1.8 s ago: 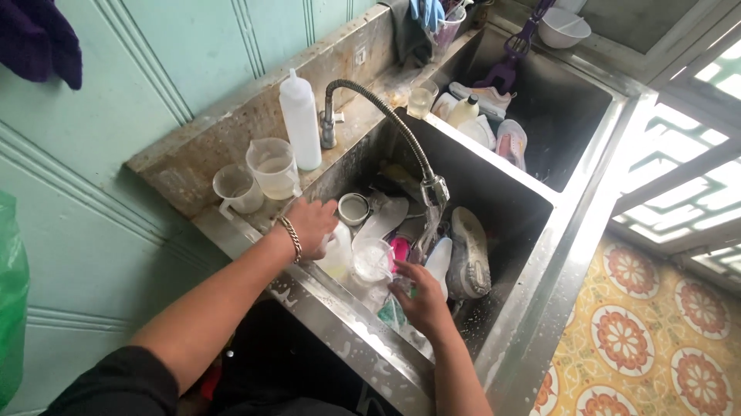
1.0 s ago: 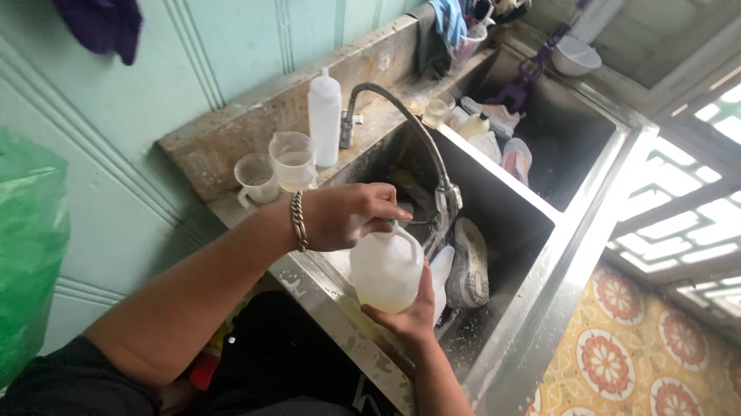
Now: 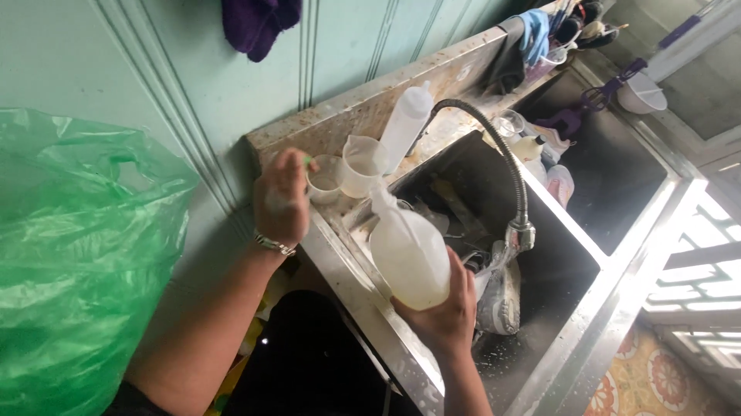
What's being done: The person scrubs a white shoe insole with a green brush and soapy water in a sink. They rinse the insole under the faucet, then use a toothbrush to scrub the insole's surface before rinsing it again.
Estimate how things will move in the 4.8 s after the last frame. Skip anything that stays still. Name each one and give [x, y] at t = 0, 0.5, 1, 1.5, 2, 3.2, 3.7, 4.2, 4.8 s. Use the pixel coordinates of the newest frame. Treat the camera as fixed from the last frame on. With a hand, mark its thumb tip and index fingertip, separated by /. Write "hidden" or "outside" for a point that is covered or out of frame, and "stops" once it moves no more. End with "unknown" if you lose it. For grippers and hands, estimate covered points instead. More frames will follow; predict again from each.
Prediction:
translucent plastic jug: [409, 253] [381, 224] [387, 224] [399, 218] [422, 216] [422, 211] [413, 212] [427, 235] [429, 265]
green bottle cap: [308, 161] [269, 203] [280, 198] [281, 196] [286, 193] [287, 196] [286, 195] [363, 186] [447, 215]
left hand: [292, 157]/[313, 172] [252, 201]/[282, 203] [267, 200]/[290, 199] [271, 198]/[289, 195] [282, 198]/[283, 184] [281, 197]/[286, 193] [281, 197]/[287, 194] [369, 193]/[364, 181] [455, 222]/[454, 206]
right hand: [395, 302]/[451, 250] [377, 277]/[420, 209] [393, 274]/[426, 209] [391, 270]/[438, 213] [426, 261]/[465, 200] [439, 256]/[463, 196] [408, 263]/[455, 205] [391, 279]/[447, 241] [409, 298]/[466, 268]

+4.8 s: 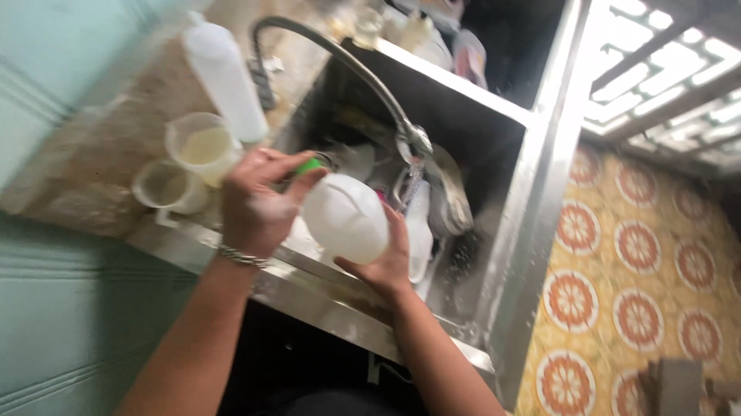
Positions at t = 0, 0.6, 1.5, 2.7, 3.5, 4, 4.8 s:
translucent plastic jug: [345, 216] [321, 215] [276, 217] [306, 221] stops
green bottle cap: [309, 168] [332, 172] [248, 208] [292, 218] stops
white insole with blue underside: [418, 231] [418, 231] [418, 231] [415, 229] [449, 171] [430, 190] [294, 198]
blue and white toothbrush: hidden hidden hidden [378, 281] [378, 281] [378, 281] [359, 284]
left hand: [323, 171]/[312, 153] [322, 188]/[328, 129] [242, 231]/[241, 239] [243, 220]/[244, 227] [305, 107]/[289, 97] [348, 165]/[339, 118] [263, 242]/[269, 225]
right hand: [334, 261]/[380, 202] [316, 253]/[338, 192] [285, 253]/[293, 192] [408, 226]/[444, 242] [448, 200]/[460, 181] [427, 201]/[432, 187] [371, 289]/[356, 274]

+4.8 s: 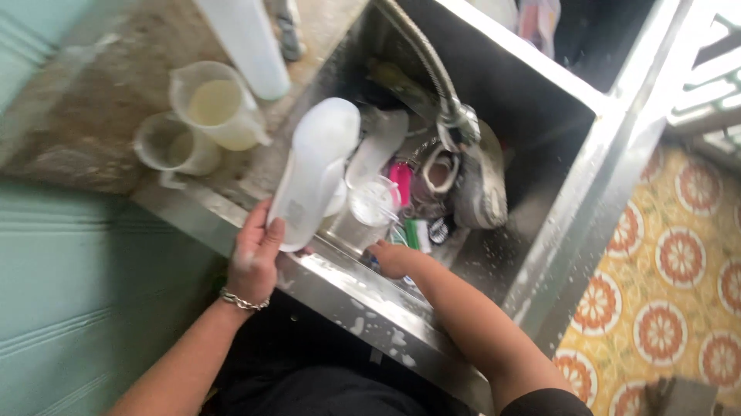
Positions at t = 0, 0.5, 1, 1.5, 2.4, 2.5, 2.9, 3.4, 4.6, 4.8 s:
white insole with blue underside: [313, 173] [261, 206] [232, 231] [219, 235] [211, 229] [213, 231] [215, 233] [216, 236] [207, 266] [210, 265]
blue and white toothbrush: [373, 261] [378, 240] [387, 199] [174, 168] [264, 212] [274, 223] [294, 221] [271, 261] [332, 213] [312, 230]
left hand: [274, 218]/[283, 198] [201, 247]/[235, 228] [154, 265]/[195, 245] [168, 267]/[203, 247] [187, 242]/[220, 235] [189, 239]/[225, 231] [191, 241]/[228, 231] [193, 244]/[227, 242] [172, 302]/[208, 276] [173, 300]/[207, 272]
right hand: [384, 267]/[371, 249] [380, 244]/[379, 250] [413, 196]/[420, 192] [233, 163]/[244, 165] [305, 202]/[321, 205] [310, 209]/[325, 212] [325, 209]/[340, 213] [298, 242]/[317, 239] [360, 209]/[375, 214] [341, 221]/[358, 225]

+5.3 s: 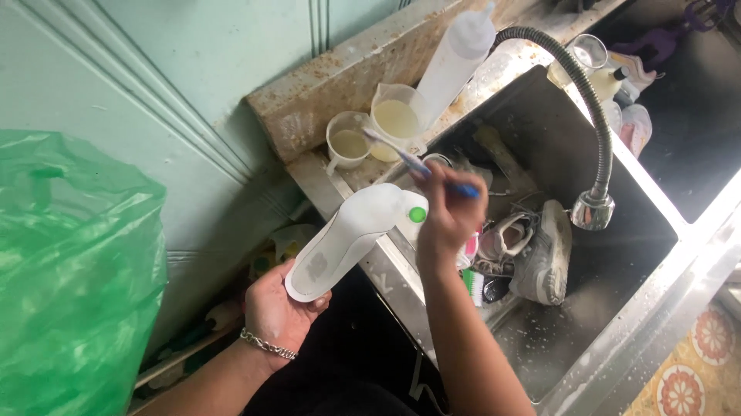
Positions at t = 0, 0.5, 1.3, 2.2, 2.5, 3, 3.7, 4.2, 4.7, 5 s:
white insole with blue underside: [344, 240] [343, 237] [344, 243] [350, 243] [354, 239] [355, 239] [361, 240] [362, 237] stops
blue and white toothbrush: [418, 165] [405, 155] [420, 213] [402, 240] [401, 243] [371, 264] [405, 249] [378, 256] [393, 257] [403, 262]
left hand: [295, 260]/[325, 249] [293, 253]/[324, 244] [294, 261]/[323, 248] [304, 259]/[330, 250] [302, 252]/[329, 246] [305, 253]/[328, 248] [314, 250]/[338, 245] [311, 247]/[339, 244] [314, 243]/[346, 241] [319, 241]/[349, 242]
right hand: [434, 173]/[448, 177] [421, 160]/[431, 162] [438, 217]/[447, 226] [409, 238]/[422, 242] [404, 240]/[418, 242] [393, 256]/[409, 257] [414, 243]/[430, 245] [397, 252]/[414, 253] [401, 251]/[418, 256] [408, 257]/[426, 261]

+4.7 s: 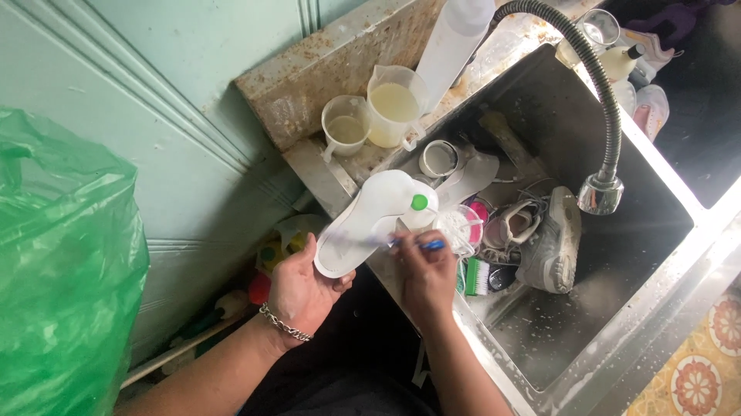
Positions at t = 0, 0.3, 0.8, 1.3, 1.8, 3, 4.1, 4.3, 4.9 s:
white insole with blue underside: [364, 223] [367, 221] [395, 210] [382, 222] [356, 241] [341, 231] stops
blue and white toothbrush: [394, 243] [404, 248] [433, 244] [402, 265] [428, 234] [431, 209] [430, 209] [427, 217] [431, 212]
left hand: [312, 229]/[346, 227] [317, 227]/[348, 228] [340, 223]/[367, 223] [330, 240]/[365, 233] [304, 268]/[334, 259] [287, 255]/[318, 246] [285, 264]/[317, 252] stops
right hand: [402, 237]/[419, 242] [409, 242]/[427, 247] [456, 248]/[468, 254] [424, 267]/[437, 271] [443, 237]/[455, 244] [451, 213]/[463, 214] [447, 214]/[456, 215] [442, 218]/[459, 221] [450, 216]/[463, 219]

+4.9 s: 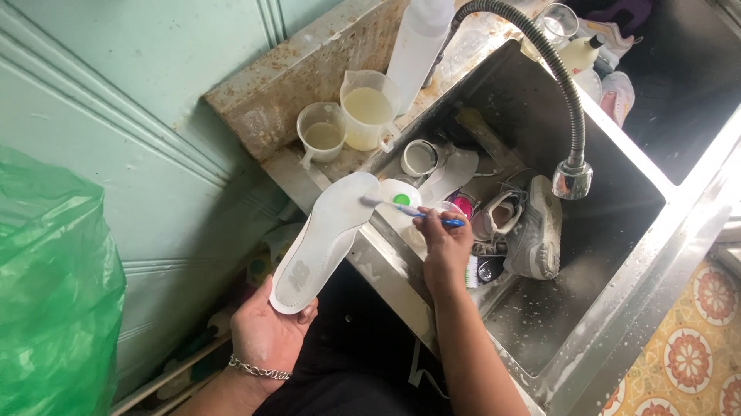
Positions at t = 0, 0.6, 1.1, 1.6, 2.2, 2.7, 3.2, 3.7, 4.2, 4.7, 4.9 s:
white insole with blue underside: [324, 242] [326, 242] [367, 224] [470, 150] stops
white insole: [449, 174] [449, 174] [449, 174] [449, 174] [450, 174] [452, 174] [379, 231] [330, 236] stops
blue and white toothbrush: [412, 211] [408, 208] [516, 226] [516, 258] [519, 251] [532, 248] [505, 230] [355, 140] [394, 163] [398, 205] [413, 193]
left hand: [272, 276]/[301, 259] [273, 276]/[303, 263] [308, 249]/[339, 239] [446, 150]/[448, 150] [444, 184]/[433, 168] [443, 191]/[434, 187] [359, 256]/[360, 245] [310, 261]/[319, 242] [299, 258]/[310, 235] [296, 260]/[310, 245] [295, 260]/[310, 244]
right hand: [431, 214]/[443, 216] [425, 210]/[436, 211] [531, 231]/[540, 240] [517, 260]/[520, 255] [521, 254]/[521, 251] [538, 252]/[539, 251] [519, 237]/[525, 247] [349, 138]/[354, 138] [409, 170]/[423, 167] [413, 200]/[426, 206] [429, 192]/[438, 198]

